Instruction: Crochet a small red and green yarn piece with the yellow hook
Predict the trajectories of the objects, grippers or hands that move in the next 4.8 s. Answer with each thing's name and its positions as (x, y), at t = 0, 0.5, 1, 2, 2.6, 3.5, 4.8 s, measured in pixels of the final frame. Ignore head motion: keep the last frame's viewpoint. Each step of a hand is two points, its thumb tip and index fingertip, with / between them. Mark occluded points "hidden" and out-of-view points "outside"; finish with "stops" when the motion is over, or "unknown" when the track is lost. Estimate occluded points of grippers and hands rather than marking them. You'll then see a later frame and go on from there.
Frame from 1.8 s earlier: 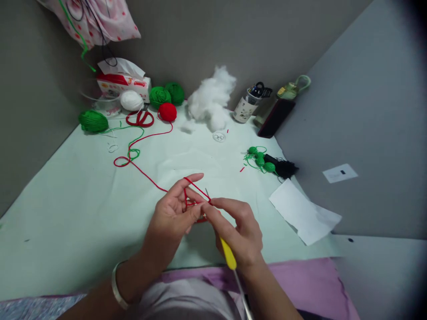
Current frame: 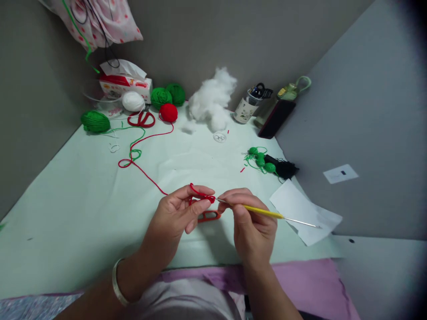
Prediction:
yellow-handled crochet hook: (264, 212) (261, 234) (262, 235) (254, 252) (263, 209) (233, 250) (259, 207)
small red crochet piece: (209, 199) (209, 197) (210, 197) (212, 202) (219, 205) (217, 203) (215, 206)
left hand: (212, 197)/(214, 194) (212, 195)/(211, 184) (212, 197)/(209, 190) (212, 199)/(202, 176) (220, 205)/(220, 190) (223, 201)/(215, 176) (216, 200)/(214, 180)
right hand: (235, 205)/(227, 202) (228, 212)/(221, 206) (229, 213)/(223, 206) (220, 217)/(208, 210) (233, 201)/(224, 200) (217, 213)/(209, 204) (231, 202)/(221, 200)

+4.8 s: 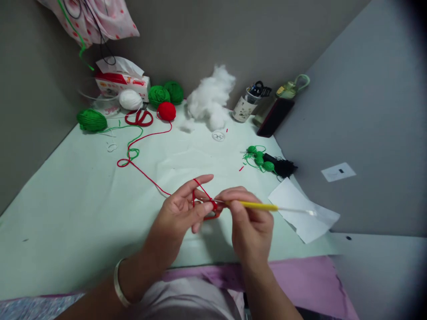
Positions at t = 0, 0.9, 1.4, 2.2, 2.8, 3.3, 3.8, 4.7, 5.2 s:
yellow-handled crochet hook: (258, 205) (242, 244) (253, 202) (259, 200) (264, 208) (255, 224) (221, 245) (246, 233) (262, 202)
small red crochet piece: (213, 204) (209, 201) (214, 202) (207, 196) (208, 195) (215, 201) (209, 202) (212, 204) (211, 199)
left hand: (214, 199)/(212, 178) (211, 197)/(211, 182) (214, 196)/(218, 190) (208, 193)/(210, 184) (210, 197)/(213, 187) (216, 200)/(217, 185) (211, 196)/(208, 178) (216, 196)/(215, 184) (211, 195)/(210, 182)
right hand: (230, 200)/(220, 198) (218, 213)/(207, 206) (228, 197)/(220, 196) (240, 195)/(231, 195) (235, 198)/(227, 195) (224, 204)/(215, 198) (213, 215)/(201, 207) (221, 211)/(212, 201) (243, 196)/(234, 196)

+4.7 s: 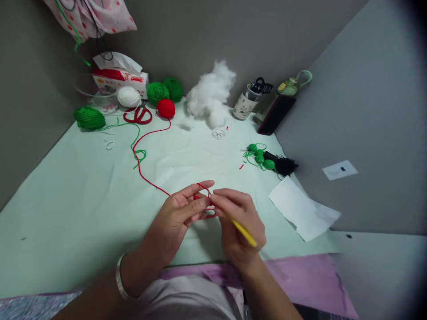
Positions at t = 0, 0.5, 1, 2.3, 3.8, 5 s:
yellow-handled crochet hook: (244, 232) (260, 200) (258, 197) (252, 200) (263, 217) (263, 210)
left hand: (213, 195)/(213, 182) (209, 193)/(209, 180) (211, 196)/(211, 196) (217, 201)/(208, 175) (207, 194)/(204, 191) (208, 195)/(206, 200)
right hand: (219, 209)/(209, 199) (241, 194)/(232, 195) (240, 192)/(230, 193) (232, 194)/(222, 194) (234, 203)/(225, 199) (238, 201)/(228, 199)

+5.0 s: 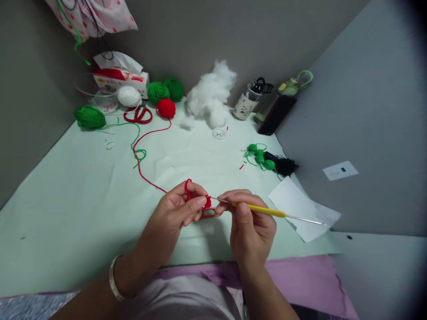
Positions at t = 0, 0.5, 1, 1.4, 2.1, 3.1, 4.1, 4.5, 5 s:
yellow-handled crochet hook: (265, 211) (267, 216) (261, 207) (259, 206) (255, 197) (265, 203) (263, 206) stops
left hand: (209, 195)/(207, 200) (208, 195)/(205, 202) (216, 201)/(210, 197) (217, 199)/(208, 176) (210, 203)/(212, 180) (208, 197)/(208, 195) (211, 197)/(209, 198) stops
right hand: (240, 202)/(229, 200) (238, 204)/(228, 202) (237, 201)/(226, 201) (237, 200)/(227, 200) (243, 194)/(232, 200) (246, 195)/(235, 194) (242, 199)/(231, 199) stops

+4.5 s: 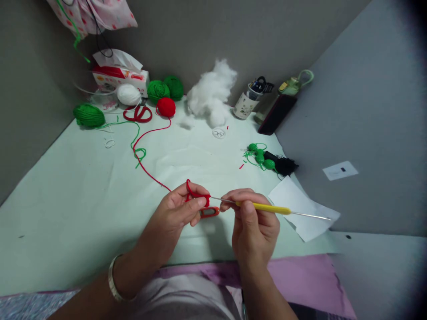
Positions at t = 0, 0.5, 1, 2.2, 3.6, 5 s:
yellow-handled crochet hook: (267, 208) (265, 206) (269, 217) (272, 215) (257, 244) outside
small red crochet piece: (206, 201) (206, 201) (207, 202) (207, 201) (218, 230) (183, 307)
left hand: (210, 196)/(208, 198) (210, 195)/(206, 198) (211, 197)/(206, 198) (211, 196)/(210, 196) (226, 235)/(207, 181) (173, 300)/(152, 240)
right hand: (244, 200)/(233, 199) (242, 199)/(230, 200) (237, 205)/(227, 202) (246, 204)/(236, 202) (220, 231)/(222, 231) (189, 297)/(202, 295)

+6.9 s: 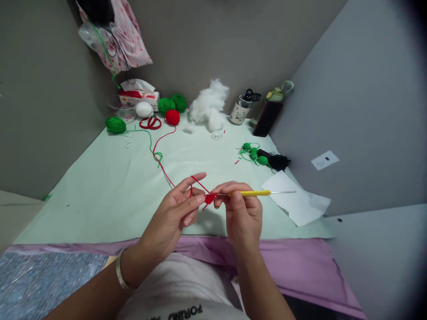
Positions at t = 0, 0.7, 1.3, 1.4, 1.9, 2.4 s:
yellow-handled crochet hook: (252, 193) (262, 208) (262, 215) (261, 206) (266, 208) (254, 216)
left hand: (210, 192)/(208, 175) (213, 194)/(210, 178) (214, 193)/(214, 183) (212, 191)/(213, 183) (213, 194)/(217, 186) (217, 198)/(216, 183)
right hand: (231, 190)/(220, 193) (233, 200)/(222, 199) (232, 202)/(224, 199) (240, 197)/(230, 197) (239, 198)/(229, 194) (225, 201)/(220, 197)

